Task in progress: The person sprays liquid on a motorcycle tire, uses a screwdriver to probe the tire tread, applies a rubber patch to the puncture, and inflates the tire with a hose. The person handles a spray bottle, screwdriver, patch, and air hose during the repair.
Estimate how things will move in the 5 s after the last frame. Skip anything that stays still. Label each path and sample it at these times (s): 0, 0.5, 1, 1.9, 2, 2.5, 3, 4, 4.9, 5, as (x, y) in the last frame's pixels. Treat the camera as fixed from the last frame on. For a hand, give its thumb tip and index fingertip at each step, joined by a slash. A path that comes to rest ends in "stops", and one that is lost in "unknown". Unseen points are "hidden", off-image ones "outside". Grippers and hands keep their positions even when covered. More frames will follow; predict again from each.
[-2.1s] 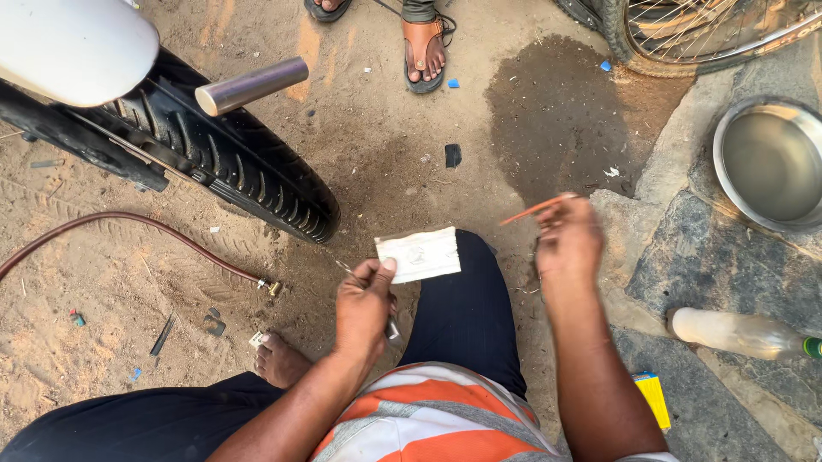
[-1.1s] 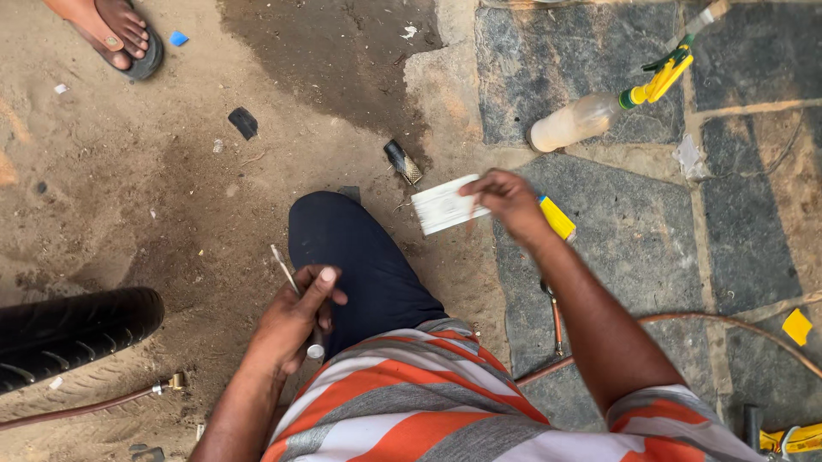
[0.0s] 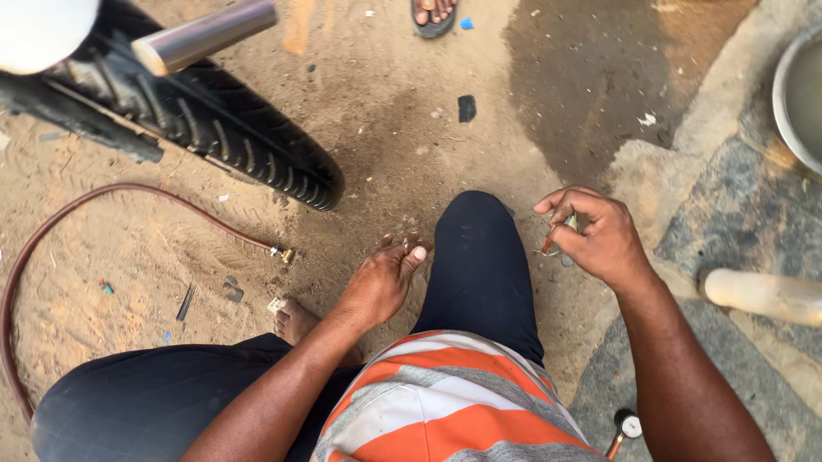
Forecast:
T-handle plug insertion needle: (406, 249) (407, 234) (413, 242) (414, 245) (415, 247) (408, 247) (402, 251) (407, 264) (414, 269) (415, 270)
orange rubber plug strip: (550, 239) (480, 258) (435, 221) (437, 223) (453, 253) (429, 227) (434, 253) hidden (442, 259) (443, 260)
left hand: (426, 250)/(426, 249) (419, 241)/(403, 272) (422, 255)/(407, 265) (424, 258)/(403, 278) (424, 259)/(403, 278) (417, 260)/(398, 273) (415, 264)/(390, 281) (417, 277)/(389, 291) (422, 285)/(392, 295) (423, 287)/(393, 296)
right hand: (565, 229)/(559, 227) (476, 230)/(477, 231) (434, 234)/(431, 232) (438, 228)/(437, 227) (438, 231)/(438, 231) (431, 231)/(433, 226) (418, 232)/(427, 211) (420, 246)/(425, 246) (424, 230)/(429, 245) (424, 229)/(429, 245)

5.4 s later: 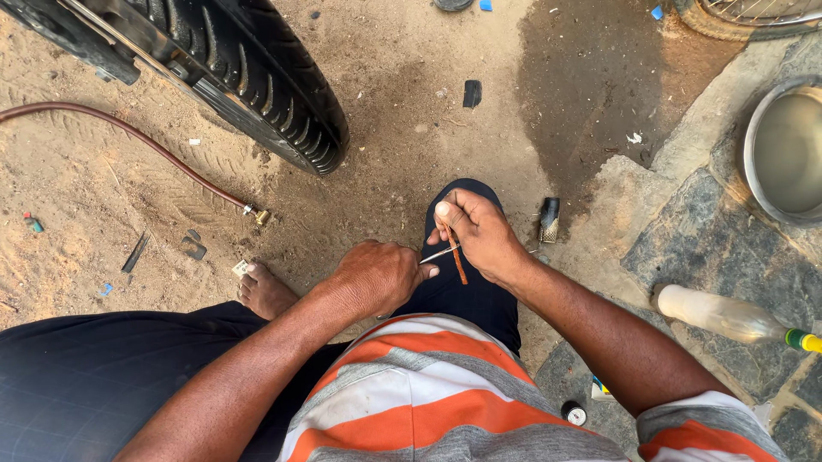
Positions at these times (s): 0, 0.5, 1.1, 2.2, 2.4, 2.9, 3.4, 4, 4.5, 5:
T-handle metal reamer probe: outside outside outside outside outside outside (240, 15) (473, 76) hidden hidden
T-handle plug insertion needle: (430, 258) (436, 258) (410, 219) (413, 225) (416, 224) (363, 215) (273, 178) (263, 168) (329, 205) (379, 236)
orange rubber plug strip: (457, 257) (457, 251) (420, 200) (426, 204) (426, 201) (325, 168) (169, 155) (157, 154) (255, 163) (324, 145)
left hand: (437, 275)/(399, 281) (441, 275)/(406, 284) (423, 225)/(403, 244) (430, 230)/(410, 255) (431, 229)/(412, 253) (359, 179)/(380, 197) (238, 109)/(207, 35) (220, 109)/(185, 40) (311, 149)/(312, 99) (364, 158)/(394, 138)
right hand: (442, 204)/(441, 222) (432, 203)/(436, 220) (458, 123)/(438, 127) (375, 191)/(393, 183) (365, 175)/(362, 170) (398, 40)/outside (261, 22)/outside (489, 49)/outside (537, 318)/(537, 301) (391, 289)/(403, 219)

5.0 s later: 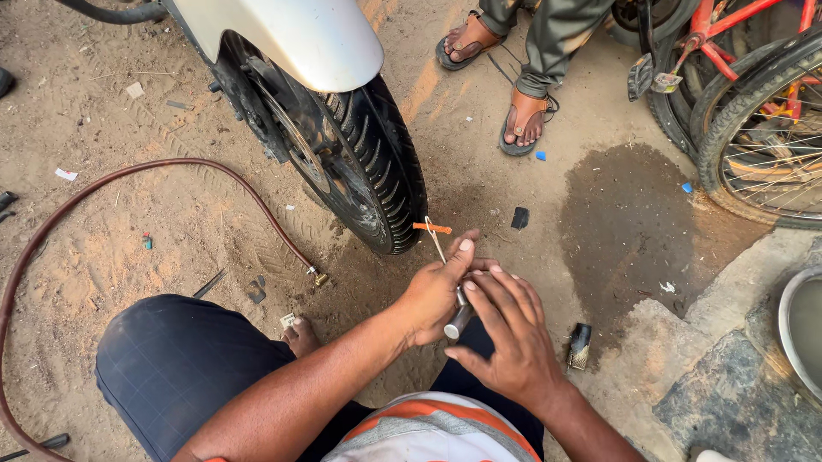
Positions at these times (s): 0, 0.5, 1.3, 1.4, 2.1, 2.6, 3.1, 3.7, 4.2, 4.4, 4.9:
T-handle plug insertion needle: (457, 305) (512, 294) (467, 172) (465, 169) (489, 168) (467, 163) (458, 155) (449, 154) (460, 182) (463, 167) (465, 135)
orange rubber plug strip: (432, 228) (465, 253) (394, 127) (394, 122) (405, 140) (409, 140) (410, 133) (412, 135) (419, 157) (416, 154) (408, 150)
left hand: (463, 243)/(481, 234) (489, 298)/(486, 300) (326, 156)/(335, 141) (329, 151)/(334, 135) (361, 170)/(393, 147) (363, 178)/(406, 149) (361, 185)/(411, 145) (360, 187)/(411, 160) (358, 188)/(411, 155) (360, 183)/(404, 167) (365, 179)/(402, 171)
right hand: (463, 350)/(486, 293) (492, 294)/(493, 274) (449, 168)/(440, 141) (445, 164)/(435, 135) (482, 170)/(445, 136) (477, 163)/(445, 137) (471, 150)/(439, 129) (454, 157)/(422, 129) (458, 194)/(424, 148) (460, 185)/(420, 142) (442, 150)/(427, 137)

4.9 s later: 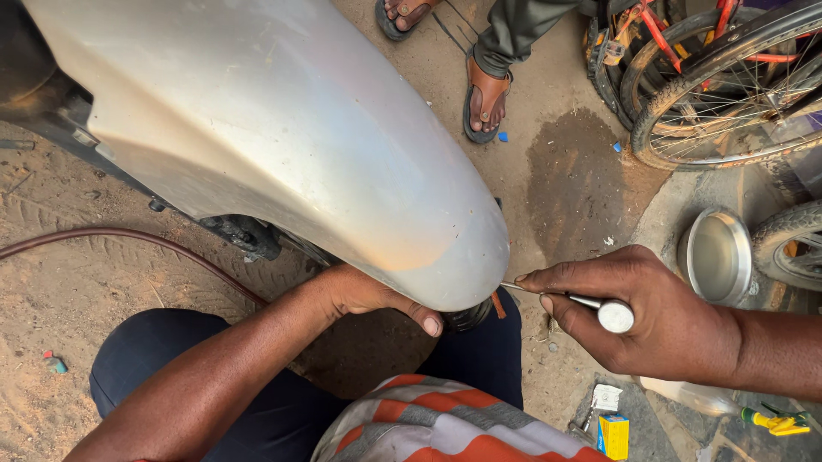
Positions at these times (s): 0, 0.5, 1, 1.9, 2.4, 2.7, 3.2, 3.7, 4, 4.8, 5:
T-handle plug insertion needle: (593, 305) (598, 300) (608, 312) (579, 315) (539, 281) (541, 285) (542, 285) (539, 287) (531, 281) (508, 288) (527, 300)
orange rubber plug strip: (498, 303) (500, 303) (508, 302) (492, 274) (484, 259) (489, 261) (486, 259) (484, 258) (483, 257) (456, 265) (453, 272)
left hand: (434, 333)/(453, 285) (436, 333)/(453, 284) (436, 333)/(455, 286) (446, 333)/(466, 280) (426, 312)/(443, 248) (426, 318)/(448, 254) (429, 317)/(448, 259) (428, 318)/(444, 256) (440, 312)/(421, 236) (474, 277)/(376, 299) (471, 276)/(372, 299)
right hand: (557, 314)/(525, 289) (557, 308)/(526, 287) (557, 307)/(528, 285) (521, 298)/(514, 293) (506, 286)/(510, 281) (506, 289)/(504, 282) (506, 289)/(500, 278) (504, 288)/(500, 279) (513, 297)/(518, 260) (503, 309)/(512, 296) (505, 309)/(515, 318)

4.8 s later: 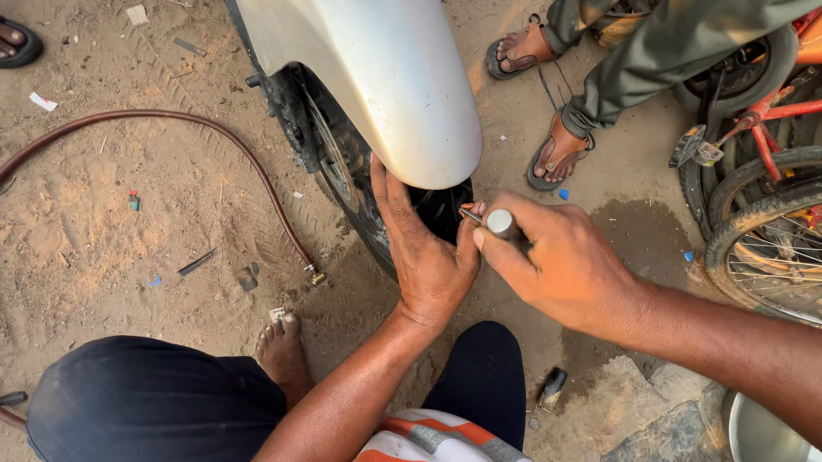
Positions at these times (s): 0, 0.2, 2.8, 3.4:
T-handle plug insertion needle: (498, 225) (507, 228) outside hidden
orange rubber plug strip: (466, 209) (460, 205) (452, 155) (452, 155)
reddish-brown air hose with brass nozzle: (84, 122) (84, 122) (84, 122) (19, 153)
left hand: (475, 211)/(387, 159) (471, 205)/(384, 158) (380, 238)/(359, 193) (291, 274)/(308, 248)
right hand: (485, 238)/(500, 238) (485, 226)/(491, 243) outside (488, 297)/(491, 278)

